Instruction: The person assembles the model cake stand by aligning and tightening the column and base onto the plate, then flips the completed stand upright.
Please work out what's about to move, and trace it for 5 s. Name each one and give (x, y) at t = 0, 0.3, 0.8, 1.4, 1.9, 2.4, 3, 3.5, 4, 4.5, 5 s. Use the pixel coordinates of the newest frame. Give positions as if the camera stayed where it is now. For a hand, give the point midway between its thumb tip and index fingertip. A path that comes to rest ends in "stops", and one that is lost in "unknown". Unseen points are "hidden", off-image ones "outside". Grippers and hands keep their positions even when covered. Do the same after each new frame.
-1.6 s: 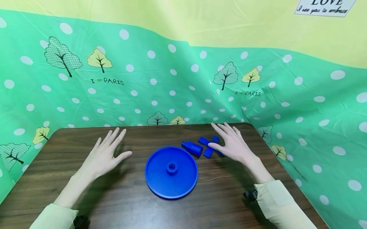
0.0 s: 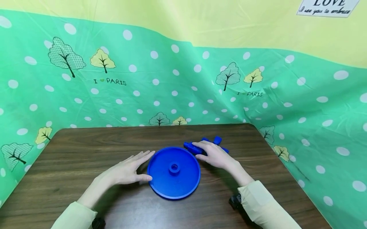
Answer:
round blue plate: (174, 172) (174, 172) (174, 172) (174, 173) (174, 173) (175, 174) (177, 177) (178, 181) (178, 185) stops
blue cylindrical column: (193, 148) (193, 148) (193, 149) (195, 144) (197, 142) (199, 142) (201, 144) (202, 148) (200, 151) (195, 155) (192, 160)
right hand: (199, 150) (199, 150) (198, 148) (201, 142) (204, 142) (207, 142) (209, 145) (209, 148) (207, 150) (202, 153) (199, 159)

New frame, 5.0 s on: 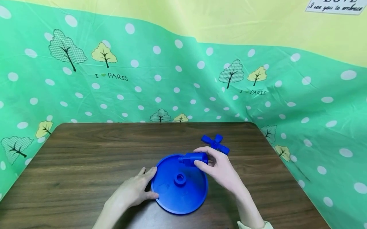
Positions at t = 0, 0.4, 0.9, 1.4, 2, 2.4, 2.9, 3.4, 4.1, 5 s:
blue cylindrical column: (194, 158) (196, 160) (197, 161) (196, 161) (192, 164) (190, 165) (187, 167) (187, 168) (182, 172) (182, 173)
right hand: (200, 158) (202, 158) (203, 158) (202, 158) (197, 159) (194, 160) (189, 163) (188, 164) (182, 168) (185, 167)

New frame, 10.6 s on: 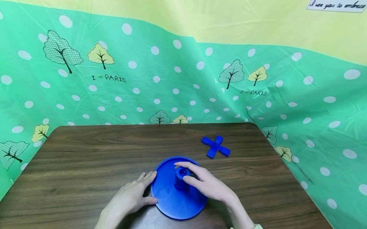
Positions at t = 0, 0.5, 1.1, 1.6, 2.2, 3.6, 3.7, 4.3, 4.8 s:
right hand: (184, 171) (185, 174) (185, 172) (185, 171) (184, 173) (208, 154) (211, 152) (227, 145) (228, 148)

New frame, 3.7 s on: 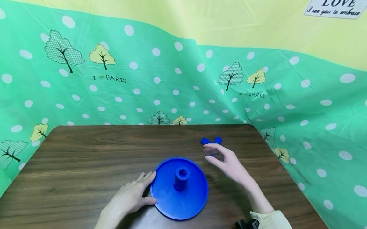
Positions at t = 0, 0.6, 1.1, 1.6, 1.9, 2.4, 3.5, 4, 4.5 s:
blue cross-shaped base: (213, 143) (213, 143) (213, 143) (215, 147) (215, 147) (215, 143) (216, 145) (203, 153) (192, 155)
right hand: (211, 152) (226, 145) (227, 148) (226, 153) (227, 153) (229, 144) (227, 137) (210, 145) (194, 158)

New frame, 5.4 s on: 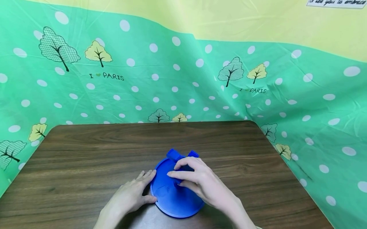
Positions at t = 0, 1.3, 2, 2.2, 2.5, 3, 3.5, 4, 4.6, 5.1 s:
right hand: (179, 182) (188, 169) (189, 169) (188, 167) (190, 166) (195, 168) (198, 168) (193, 162) (197, 167) (198, 172)

